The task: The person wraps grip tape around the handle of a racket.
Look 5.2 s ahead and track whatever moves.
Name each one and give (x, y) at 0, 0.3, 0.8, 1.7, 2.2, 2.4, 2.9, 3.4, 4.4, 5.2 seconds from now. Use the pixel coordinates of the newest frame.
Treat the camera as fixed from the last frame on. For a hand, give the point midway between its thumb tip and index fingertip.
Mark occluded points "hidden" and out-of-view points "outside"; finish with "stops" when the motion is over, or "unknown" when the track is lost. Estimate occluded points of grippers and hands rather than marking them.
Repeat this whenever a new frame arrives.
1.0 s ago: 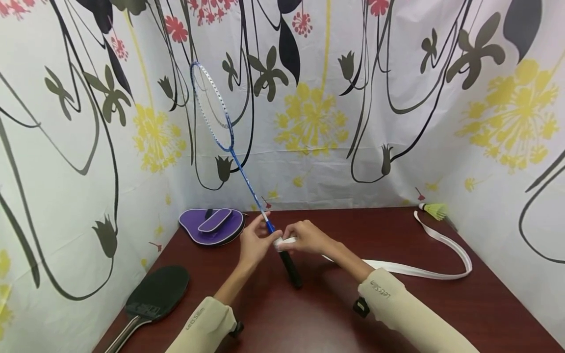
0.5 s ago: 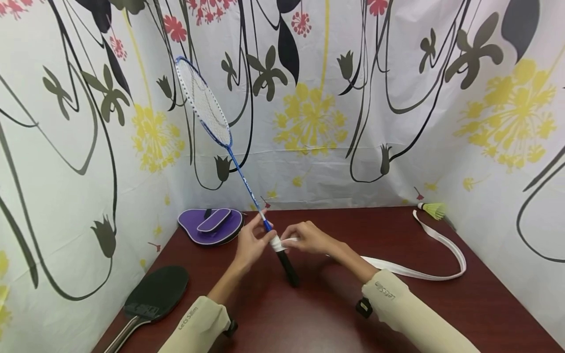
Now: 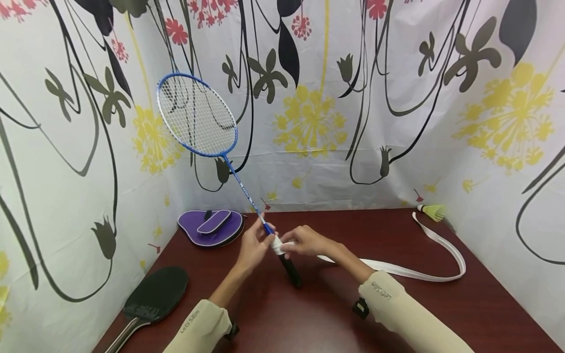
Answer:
blue badminton racket: (230, 167) (228, 169) (221, 171) (236, 161) (237, 161) (234, 162) (239, 163) (241, 161) (235, 164) (240, 163)
white grip tape: (417, 276) (414, 275) (412, 275) (410, 275) (408, 273) (406, 272) (401, 273) (396, 271) (394, 268) (388, 267)

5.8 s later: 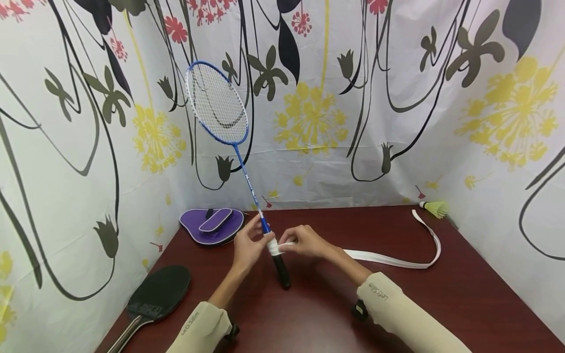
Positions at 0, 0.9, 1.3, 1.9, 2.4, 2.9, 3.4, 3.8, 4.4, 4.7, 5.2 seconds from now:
white grip tape: (388, 261) (389, 261) (385, 260) (383, 257) (382, 257) (377, 256) (379, 256) (377, 256) (371, 256) (369, 253) (366, 253)

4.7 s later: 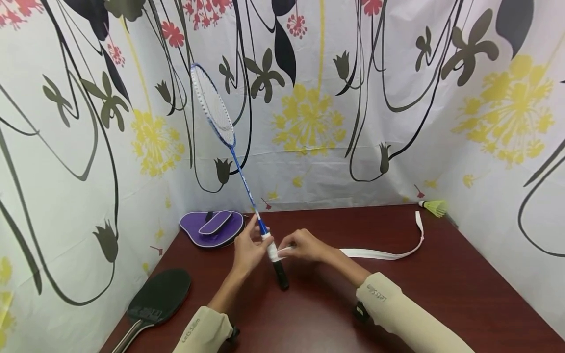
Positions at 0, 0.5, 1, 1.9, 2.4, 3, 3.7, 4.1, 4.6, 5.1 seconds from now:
blue badminton racket: (236, 160) (236, 160) (235, 162) (227, 166) (229, 164) (221, 173) (233, 161) (233, 159) (242, 157) (231, 160)
white grip tape: (368, 253) (365, 253) (363, 254) (360, 253) (355, 252) (353, 250) (350, 251) (349, 254) (348, 256) (365, 266)

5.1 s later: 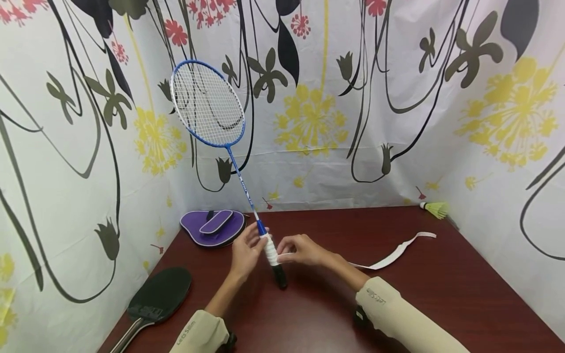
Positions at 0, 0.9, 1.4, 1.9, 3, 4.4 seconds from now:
white grip tape: (366, 267) (356, 262) (356, 265) (346, 263) (357, 264) (350, 265)
right hand: (283, 258) (281, 261) (277, 264) (274, 264) (280, 265) (276, 268)

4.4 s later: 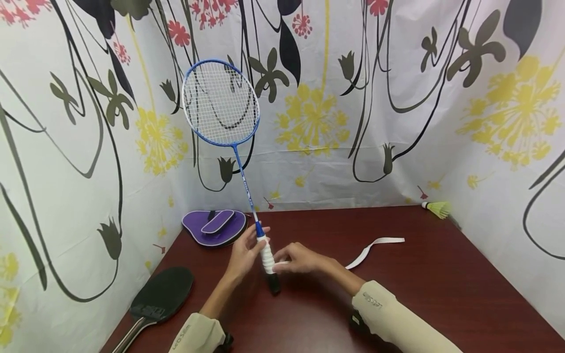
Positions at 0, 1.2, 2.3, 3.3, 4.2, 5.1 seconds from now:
blue badminton racket: (238, 159) (236, 158) (226, 160) (227, 160) (240, 154) (230, 155)
white grip tape: (352, 265) (342, 257) (337, 245) (342, 246) (332, 248) (336, 246)
right hand: (277, 268) (282, 262) (288, 257) stops

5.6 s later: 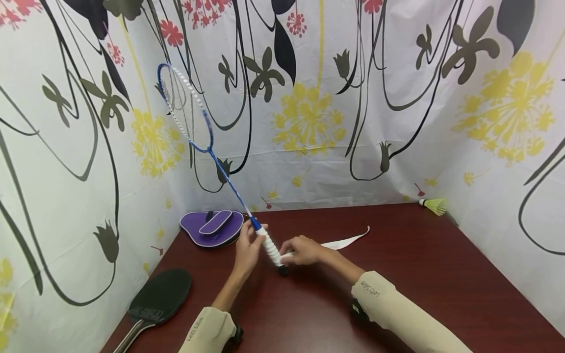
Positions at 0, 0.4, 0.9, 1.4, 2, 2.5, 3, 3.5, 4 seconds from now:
blue badminton racket: (217, 163) (216, 165) (219, 166) (217, 166) (221, 164) (225, 162) (223, 163) (228, 160) (233, 157)

